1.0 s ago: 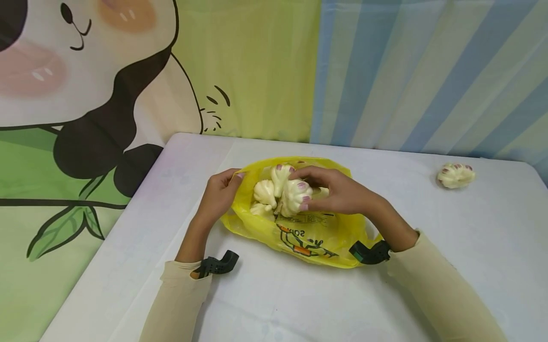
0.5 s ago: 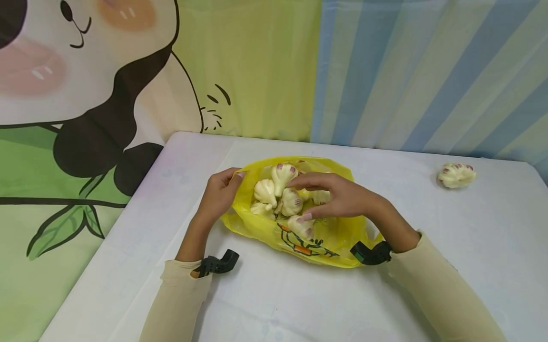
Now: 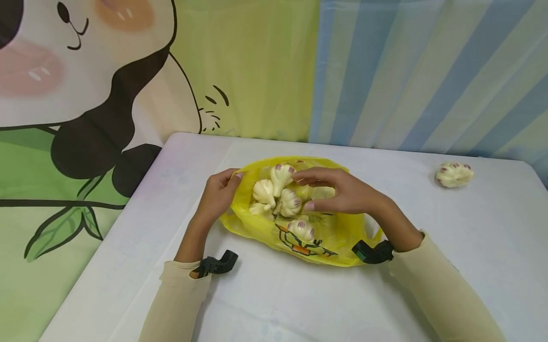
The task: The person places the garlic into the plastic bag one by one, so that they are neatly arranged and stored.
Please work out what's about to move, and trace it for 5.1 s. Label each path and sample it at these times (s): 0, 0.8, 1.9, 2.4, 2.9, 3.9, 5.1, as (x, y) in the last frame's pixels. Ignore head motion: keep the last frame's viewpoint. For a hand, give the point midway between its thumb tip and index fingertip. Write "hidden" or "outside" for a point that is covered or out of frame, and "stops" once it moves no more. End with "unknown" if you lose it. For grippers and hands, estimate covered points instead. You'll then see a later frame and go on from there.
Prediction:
white garlic bulb with purple tips: (454, 175) (454, 175) (454, 175) (454, 175) (454, 175) (435, 171) (420, 157)
right hand: (298, 192) (330, 190) (428, 187) (490, 173) (503, 177) (439, 161) (416, 153)

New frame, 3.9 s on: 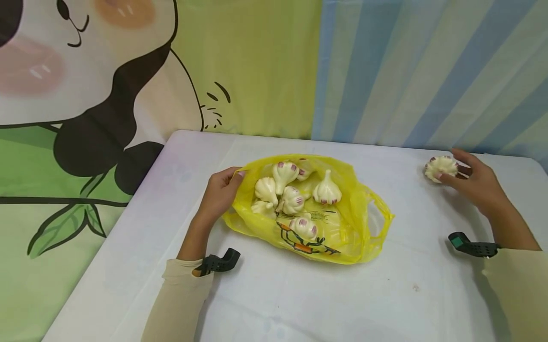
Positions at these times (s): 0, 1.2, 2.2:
white garlic bulb with purple tips: (441, 169) (425, 154) (320, 171)
right hand: (445, 159) (421, 150) (319, 170)

